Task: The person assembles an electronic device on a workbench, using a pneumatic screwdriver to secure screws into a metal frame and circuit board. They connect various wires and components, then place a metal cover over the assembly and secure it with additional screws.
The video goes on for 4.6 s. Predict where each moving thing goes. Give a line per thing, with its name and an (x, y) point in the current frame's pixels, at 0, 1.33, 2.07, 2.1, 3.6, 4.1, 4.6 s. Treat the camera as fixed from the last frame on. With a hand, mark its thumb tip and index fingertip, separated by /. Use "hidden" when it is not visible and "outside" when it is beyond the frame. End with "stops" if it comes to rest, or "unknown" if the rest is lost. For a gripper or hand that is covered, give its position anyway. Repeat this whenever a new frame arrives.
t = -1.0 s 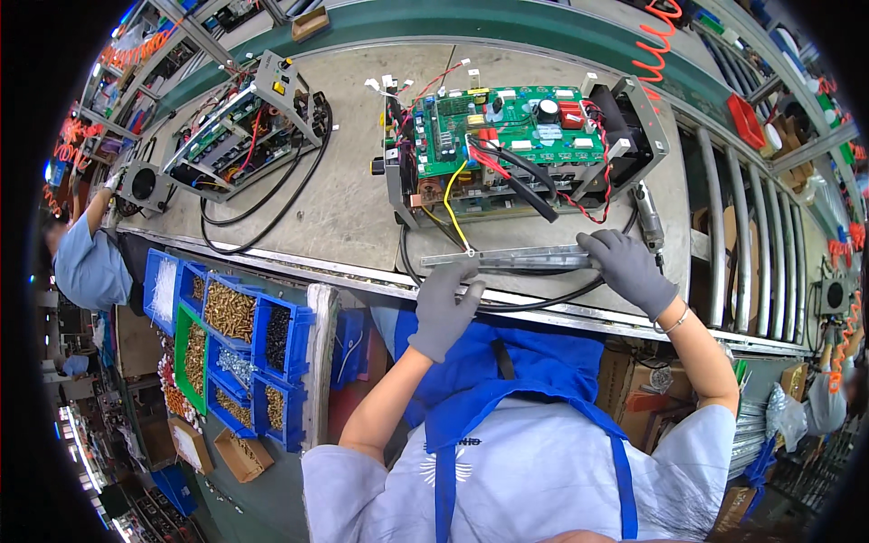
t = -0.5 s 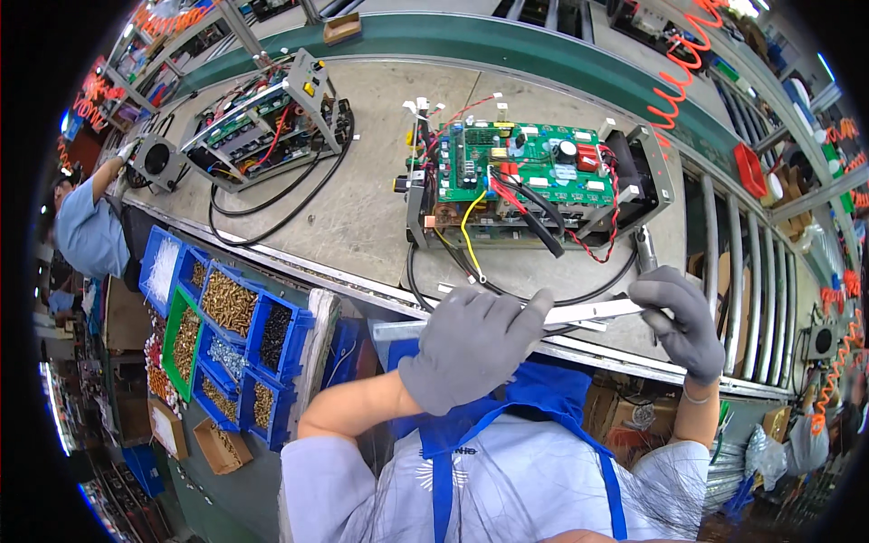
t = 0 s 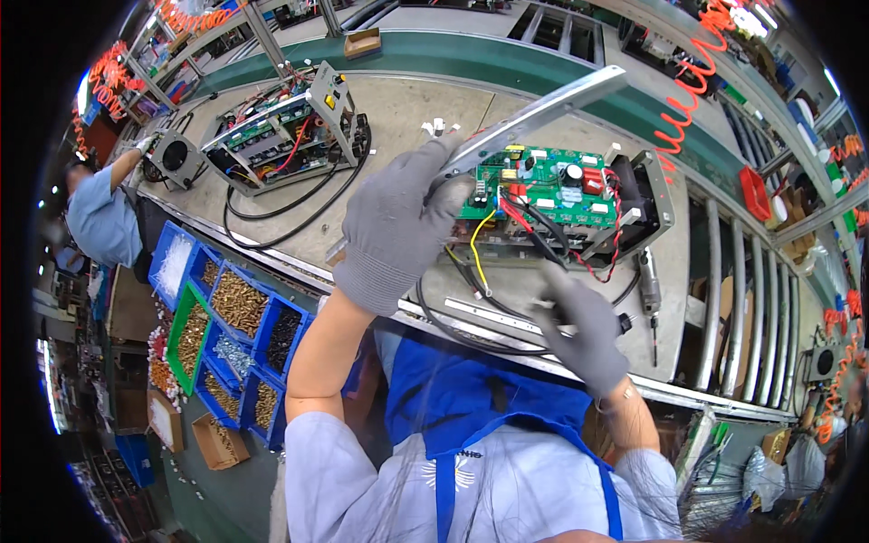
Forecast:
long silver metal rail: (462, 157) (542, 198) (564, 198) (563, 198) (559, 203) (554, 200) (538, 202)
black-sleeved red wire bundle: (538, 236) (538, 236) (552, 238) (550, 238) (533, 259) (553, 265) (536, 259)
left hand: (467, 185)/(454, 143) (575, 215)/(572, 190) (572, 207)/(562, 181) (571, 207)/(562, 182) (570, 213)/(562, 190) (556, 219)/(547, 188) (537, 223)/(519, 238)
right hand: (542, 308)/(549, 263) (501, 112)/(492, 95) (552, 249)/(569, 225) (548, 251)/(563, 227) (503, 265)/(510, 257) (567, 178)/(566, 173) (542, 208)/(544, 186)

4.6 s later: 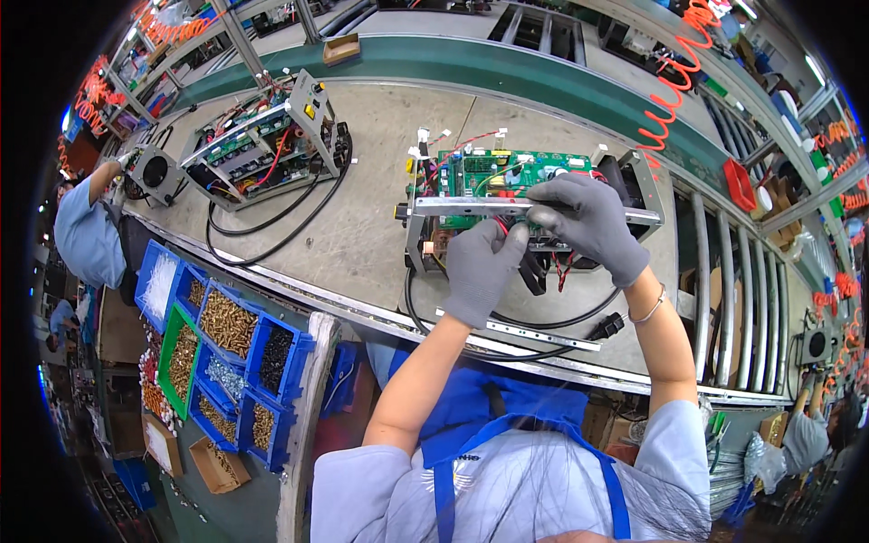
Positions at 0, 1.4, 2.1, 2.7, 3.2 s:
black-sleeved red wire bundle: (530, 267) (501, 264) (511, 262) stops
left hand: (528, 229)/(510, 245) (500, 238)/(480, 256) (465, 218)/(398, 181) (397, 264)/(341, 232) (226, 327)/(224, 305)
right hand: (534, 214)/(535, 192) (543, 216)/(545, 193) (536, 217)/(535, 198) (552, 208)/(546, 186) (527, 256)/(537, 213)

